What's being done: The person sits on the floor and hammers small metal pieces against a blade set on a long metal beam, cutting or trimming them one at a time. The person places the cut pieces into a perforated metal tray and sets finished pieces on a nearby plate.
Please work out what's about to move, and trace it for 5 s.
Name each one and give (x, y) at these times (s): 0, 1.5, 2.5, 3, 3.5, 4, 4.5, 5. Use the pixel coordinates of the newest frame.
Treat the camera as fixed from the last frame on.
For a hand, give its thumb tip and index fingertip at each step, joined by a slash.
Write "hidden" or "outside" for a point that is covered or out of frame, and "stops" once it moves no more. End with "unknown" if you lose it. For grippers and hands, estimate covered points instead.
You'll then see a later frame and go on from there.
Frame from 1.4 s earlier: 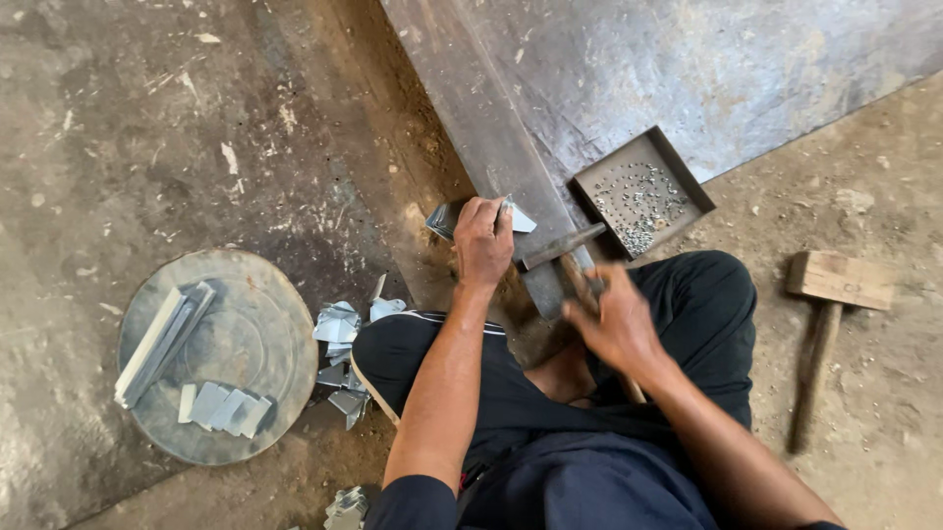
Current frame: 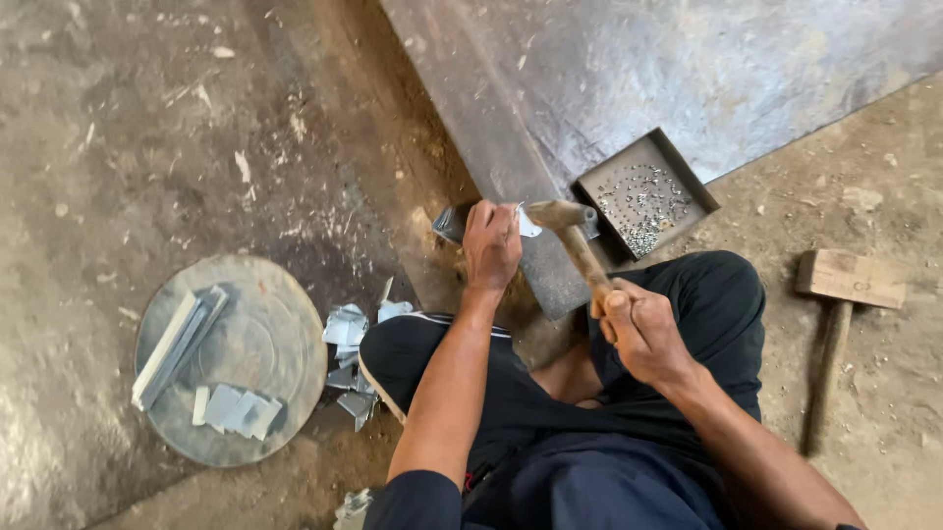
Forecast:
metal-headed hammer with wooden handle: (588, 265) (593, 299) (593, 299) (599, 297) (591, 277) (586, 277) (604, 288) (597, 320)
folded sheet-metal corner piece: (523, 221) (530, 234) (522, 226) (528, 229) (528, 230) (528, 230) (528, 229) (396, 239)
left hand: (515, 217)/(516, 209) (523, 222)/(521, 214) (518, 220)/(519, 209) (526, 221)/(528, 210) (526, 222)/(530, 210) (527, 222)/(531, 211) (525, 222)/(530, 212) (380, 235)/(383, 218)
right hand: (611, 295)/(602, 322) (620, 229)/(632, 232) (556, 251)/(564, 236) (609, 324)/(613, 348) (594, 298)/(606, 320) (603, 304)/(601, 333) (612, 302)/(617, 339) (635, 235)/(639, 225)

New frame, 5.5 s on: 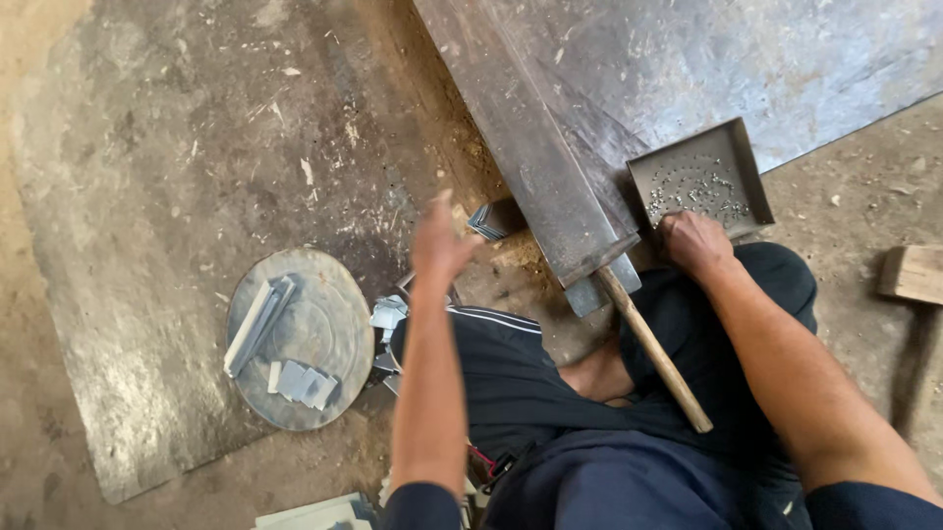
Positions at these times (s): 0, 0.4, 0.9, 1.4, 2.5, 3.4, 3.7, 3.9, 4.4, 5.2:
metal-headed hammer with wooden handle: (632, 318) (632, 318) (632, 318) (632, 318) (632, 318) (643, 315) (637, 280) (622, 279) (624, 285) (674, 329)
folded sheet-metal corner piece: hidden hidden hidden hidden (541, 213) (571, 224) stops
folded sheet-metal corner piece: hidden hidden (489, 230) (504, 267) stops
left hand: (481, 240)/(447, 189) (489, 232)/(468, 185) (462, 218)/(455, 215) (487, 243)/(457, 229) (536, 206)/(525, 207) (563, 214)/(558, 208) (562, 216)/(560, 211) (562, 215)/(559, 209) (564, 215)/(562, 212) (566, 218)/(561, 217)
right hand: (667, 231)/(664, 234) (666, 208)/(680, 220) (666, 205)/(678, 204) (674, 204)/(691, 212) (659, 222)/(660, 213) (641, 345)/(659, 353) (653, 302)/(664, 336) (635, 303)/(654, 331) (645, 303)/(650, 341) (661, 352)/(649, 362)

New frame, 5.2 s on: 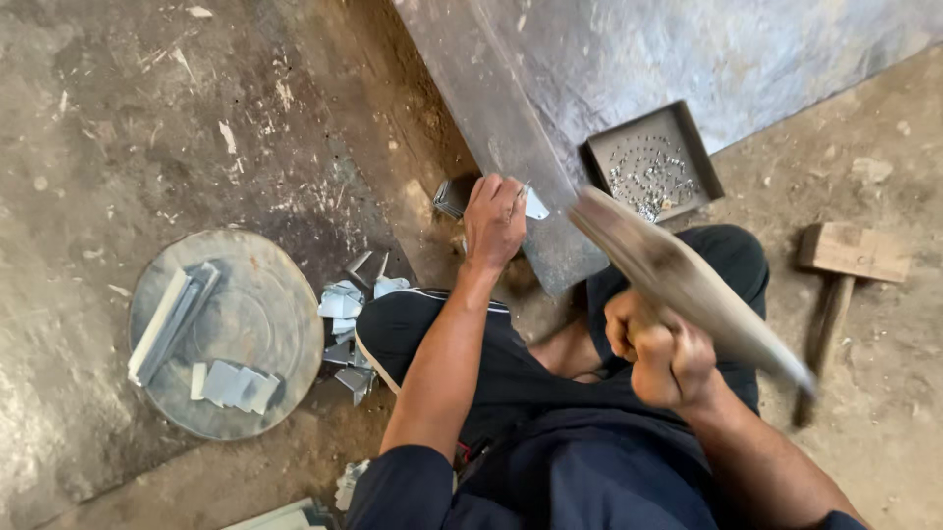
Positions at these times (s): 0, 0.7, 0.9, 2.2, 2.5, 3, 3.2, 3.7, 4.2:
metal-headed hammer with wooden handle: (666, 306) (602, 281) (602, 281) (602, 281) (602, 281) (607, 258) (593, 258) (598, 270) (587, 261)
folded sheet-metal corner piece: (532, 203) (509, 191) (504, 193) (518, 196) (529, 202) stops
left hand: (525, 195)/(520, 193) (508, 186)/(501, 171) (508, 195)/(509, 179) (512, 191)/(514, 176) (527, 194)/(528, 183) (531, 194)/(533, 183) (532, 195)/(534, 184) (532, 196)/(533, 186) (529, 196)/(529, 190)
right hand: (633, 328)/(620, 338) (632, 228)/(641, 216) (638, 210)/(640, 200) (547, 221)/(547, 224) (583, 260)/(601, 244) (615, 286)/(626, 314) (604, 283)/(617, 306) (614, 275)/(603, 321) (587, 280)/(602, 303)

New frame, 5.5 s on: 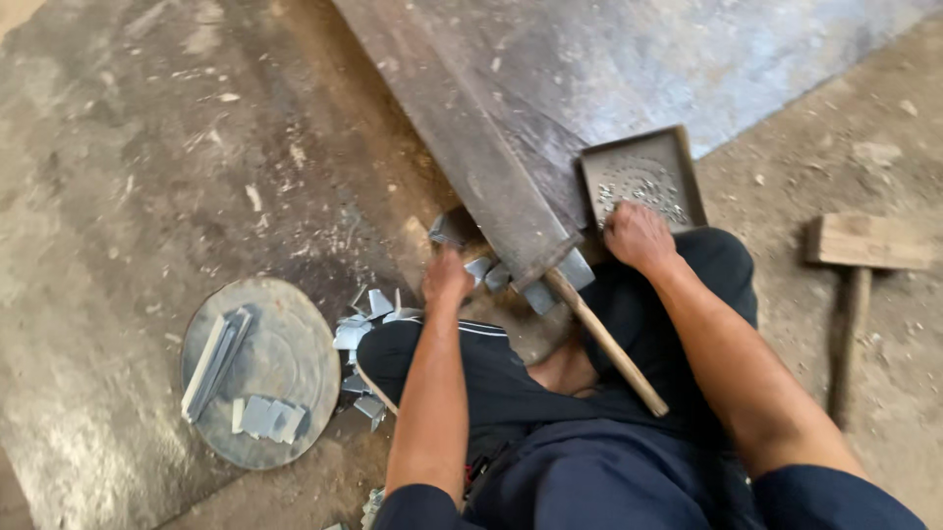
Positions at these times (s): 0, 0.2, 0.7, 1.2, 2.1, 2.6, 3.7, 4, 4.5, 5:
metal-headed hammer with wooden handle: (585, 315) (585, 315) (585, 315) (585, 315) (579, 274) (577, 274) (585, 316) stops
folded sheet-metal corner piece: (476, 269) (461, 256) (505, 227) (513, 229) (516, 231) (512, 227) (492, 228) (487, 234) (511, 238) (516, 230)
left hand: (465, 268)/(453, 244) (452, 256)/(446, 244) (499, 218)/(488, 213) (507, 220)/(499, 217) (508, 225)/(507, 217) (508, 222)/(507, 216) (497, 220)/(492, 211) (491, 236)/(484, 212) (509, 231)/(502, 225) (515, 227)/(508, 214)
right hand: (608, 217)/(616, 220) (616, 200)/(614, 203) (542, 239)/(542, 233) (575, 272)/(590, 254) (587, 294)/(603, 314) (587, 300)/(610, 322) (616, 277)/(617, 273) (638, 205)/(636, 188) (619, 203)/(619, 201) (628, 195)/(627, 191)

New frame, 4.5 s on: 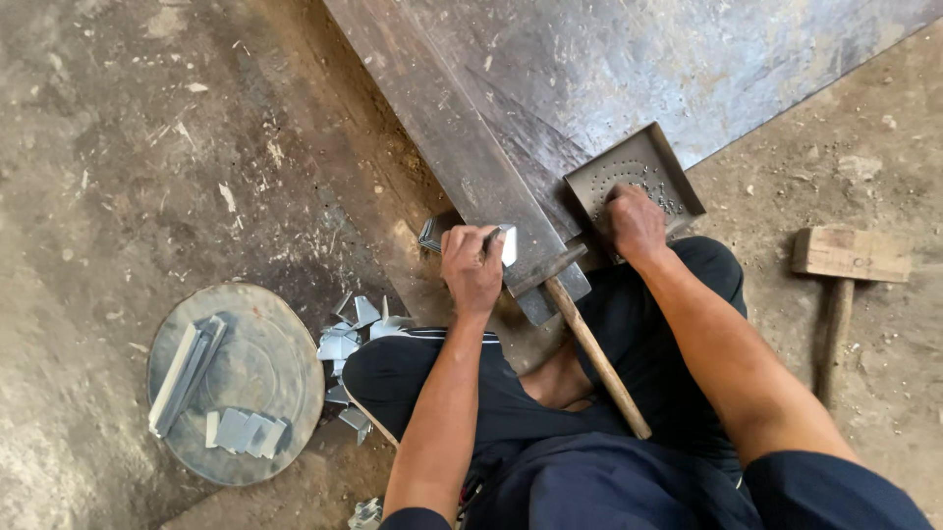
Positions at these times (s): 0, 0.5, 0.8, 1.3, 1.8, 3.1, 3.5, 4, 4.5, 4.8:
metal-headed hammer with wooden handle: (579, 328) (579, 328) (579, 328) (578, 318) (574, 295) (606, 353) (590, 315) (578, 321) stops
folded sheet-metal corner piece: (504, 244) (514, 232) (504, 228) (518, 234) (519, 233) (519, 235) (507, 226) (355, 299) stops
left hand: (501, 236)/(494, 229) (506, 231)/(499, 218) (496, 223)/(495, 210) (509, 227)/(507, 215) (509, 229)/(510, 217) (511, 229)/(510, 223) (495, 219)/(493, 209) (341, 282)/(313, 253) (468, 244)/(438, 236) (472, 264)/(474, 258)
right hand: (609, 207)/(609, 205) (620, 200)/(619, 196) (537, 245)/(541, 252) (575, 347)/(596, 327) (597, 308)/(616, 336) (606, 361)/(600, 373) (602, 319)/(609, 357) (625, 222)/(620, 214) (608, 222)/(601, 223) (601, 214)/(596, 213)

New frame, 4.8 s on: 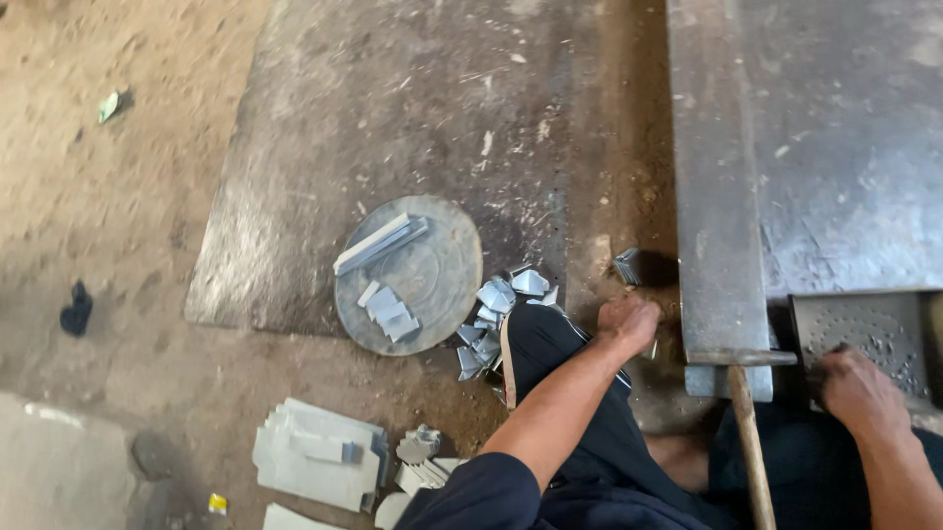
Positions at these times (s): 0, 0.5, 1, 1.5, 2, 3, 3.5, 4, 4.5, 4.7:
metal-headed hammer with wooden handle: (747, 423) (747, 423) (747, 423) (747, 423) (795, 414) (821, 430) (771, 419) stops
folded sheet-metal corner piece: (648, 342) (714, 293) (723, 307) (734, 322) (735, 321) (730, 321) (732, 312) (689, 301) (708, 312) (712, 315)
left hand: (648, 319)/(651, 316) (705, 282)/(701, 280) (713, 295)/(707, 292) (728, 312)/(728, 304) (727, 308)/(728, 300) (727, 312)/(730, 307) (710, 304)/(727, 283) (692, 303)/(702, 292) (719, 307)/(718, 300) (725, 308)/(722, 300)
right hand: (814, 359)/(808, 355) (872, 349)/(863, 345) (745, 348)/(749, 341) (744, 429)/(782, 421) (794, 445)/(783, 477) (807, 461)/(779, 471) (771, 445)/(752, 485) (843, 400)/(832, 391) (822, 398)/(822, 390) (828, 393)/(825, 391)

